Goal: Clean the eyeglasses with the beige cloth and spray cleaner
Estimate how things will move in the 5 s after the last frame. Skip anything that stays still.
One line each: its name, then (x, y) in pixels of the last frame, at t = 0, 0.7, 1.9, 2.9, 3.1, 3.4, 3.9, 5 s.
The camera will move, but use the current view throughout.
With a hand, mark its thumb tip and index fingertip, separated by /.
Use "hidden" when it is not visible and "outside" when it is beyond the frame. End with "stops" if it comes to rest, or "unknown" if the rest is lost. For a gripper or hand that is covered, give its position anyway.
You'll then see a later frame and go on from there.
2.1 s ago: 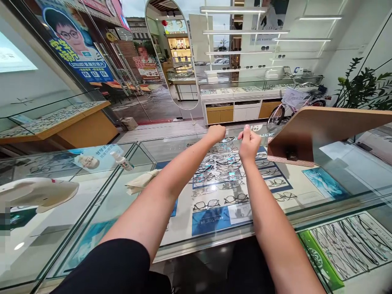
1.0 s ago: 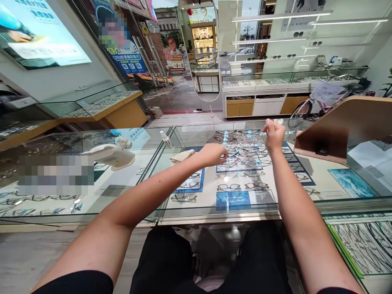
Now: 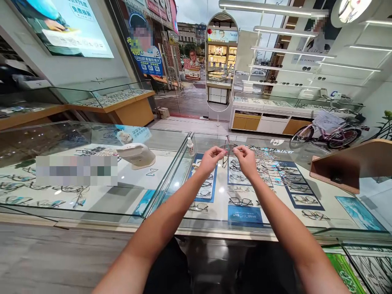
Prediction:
thin metal-framed eyeglasses: (227, 150) (230, 151) (220, 143) (229, 149) stops
small white spray bottle: (190, 147) (190, 147) (190, 147) (190, 147) (190, 147) (190, 147) (190, 147) (208, 150)
left hand: (227, 152)/(223, 154) (232, 155)/(231, 157) (221, 148)/(220, 148) (226, 152)/(226, 154) (229, 155)/(228, 156) (230, 156)/(228, 158) (229, 155)/(229, 157) (196, 134)/(210, 151)
right hand: (233, 149)/(234, 155) (232, 156)/(231, 160) (229, 161)/(224, 153) (234, 157)/(235, 144) (229, 160)/(228, 150) (228, 160)/(226, 153) (229, 159)/(229, 154) (234, 156)/(232, 159)

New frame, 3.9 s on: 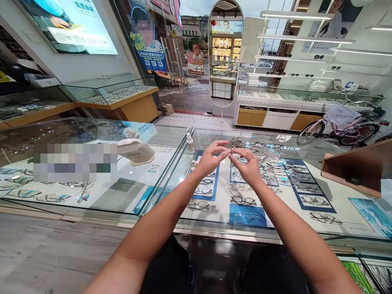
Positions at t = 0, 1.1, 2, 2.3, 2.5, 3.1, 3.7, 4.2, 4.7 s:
thin metal-framed eyeglasses: (233, 149) (231, 148) (231, 162) (237, 152) (240, 151) (240, 149) stops
small white spray bottle: (190, 142) (205, 146) (217, 151) (221, 155) (225, 158) (195, 138) (192, 142) stops
beige cleaning cloth: (195, 166) (195, 166) (195, 166) (195, 166) (195, 166) (195, 166) (195, 166) (213, 163) (212, 158)
left hand: (230, 152)/(230, 154) (191, 128)/(209, 148) (222, 144)/(223, 154) (230, 152)/(226, 161) (232, 155)/(227, 163) (200, 140)/(198, 138) (197, 146)/(195, 143) (214, 155)/(211, 149) (219, 149)/(217, 154)
right hand: (230, 156)/(230, 151) (235, 153)/(232, 156) (229, 157)/(226, 163) (238, 149)/(234, 152) (240, 148)/(236, 151) stops

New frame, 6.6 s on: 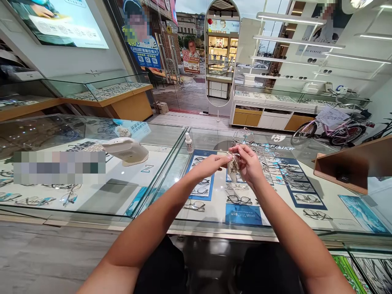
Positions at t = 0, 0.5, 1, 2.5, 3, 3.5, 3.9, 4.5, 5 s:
left hand: (234, 156)/(233, 167) (232, 154)/(227, 164) (229, 149)/(219, 158) (232, 155)/(237, 162) (237, 162)/(235, 164) (237, 162)/(235, 163) (232, 152)/(234, 159) (236, 162)/(233, 161) (229, 150)/(232, 161)
right hand: (238, 147)/(235, 149) (239, 147)/(235, 150) (238, 147)/(235, 149) (237, 148)/(234, 151) (234, 151)/(231, 153) (233, 151)/(230, 153) (232, 151)/(225, 152) (233, 152)/(233, 153) (232, 152)/(233, 154)

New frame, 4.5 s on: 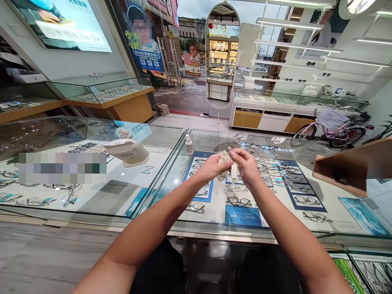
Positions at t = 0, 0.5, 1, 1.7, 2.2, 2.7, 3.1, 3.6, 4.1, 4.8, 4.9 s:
thin metal-framed eyeglasses: (232, 152) (231, 151) (234, 153) (226, 158) (226, 160) (224, 162) (220, 162) stops
beige cleaning cloth: (227, 165) (228, 167) (226, 160) (221, 158) (223, 156) (224, 154) (223, 157) (226, 157) (227, 153) (226, 157) (225, 157)
left hand: (236, 163)/(232, 163) (228, 151)/(231, 162) (226, 150)/(227, 155) (225, 152)/(227, 151) (226, 150)/(228, 148) (226, 155)/(228, 150) (221, 144)/(224, 152) (224, 150)/(224, 151) (225, 155)/(225, 147) (226, 152)/(224, 151) (222, 147)/(223, 152)
right hand: (232, 154)/(233, 154) (231, 154)/(232, 155) (236, 149)/(236, 152) (225, 159)/(226, 162) (224, 158)/(223, 159) (222, 163)/(220, 162) (220, 164)/(219, 164) (219, 166)/(217, 159) (222, 162)/(222, 157) (220, 165)/(220, 158) (218, 166)/(218, 160)

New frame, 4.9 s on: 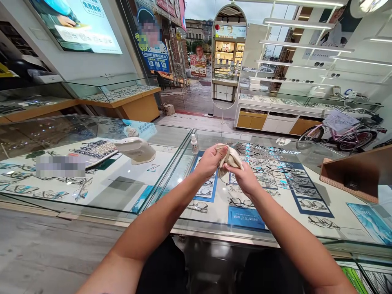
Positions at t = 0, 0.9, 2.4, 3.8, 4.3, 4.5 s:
thin metal-framed eyeglasses: (225, 164) (233, 154) (227, 155) (234, 156) (239, 150) (240, 150)
beige cleaning cloth: (230, 158) (226, 151) (225, 171) (232, 171) (232, 168) (225, 162)
left hand: (228, 147)/(229, 152) (218, 136)/(227, 138) (232, 164)/(232, 164) (241, 168)/(238, 165) (238, 164)/(238, 168) (231, 154)/(230, 156)
right hand: (223, 166)/(223, 160) (240, 155)/(238, 157) (235, 155)/(234, 159) (236, 157)/(237, 160) (242, 154)/(242, 156) (244, 153)/(243, 154)

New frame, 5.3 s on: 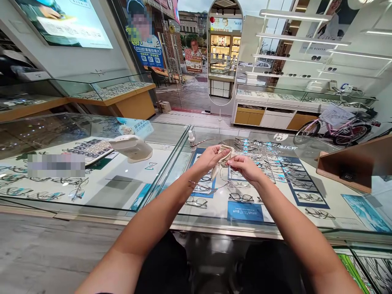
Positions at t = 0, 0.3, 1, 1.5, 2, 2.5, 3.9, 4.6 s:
thin metal-framed eyeglasses: (224, 158) (224, 156) (243, 148) (247, 143) (246, 150) (237, 146) (243, 87) (239, 84)
beige cleaning cloth: (221, 161) (221, 160) (209, 152) (206, 154) (202, 157) stops
left hand: (232, 151)/(230, 155) (228, 145)/(223, 155) (212, 145)/(212, 149) (225, 149)/(221, 139) (236, 157)/(238, 156) (218, 140)/(219, 137) (213, 83)/(214, 81) (209, 81)/(210, 79)
right hand: (227, 163)/(227, 165) (229, 160)/(230, 163) (247, 145)/(246, 147) (257, 140)/(257, 142) (253, 142)/(252, 142) (265, 143)/(256, 145) (277, 86)/(273, 81) (270, 89)/(268, 85)

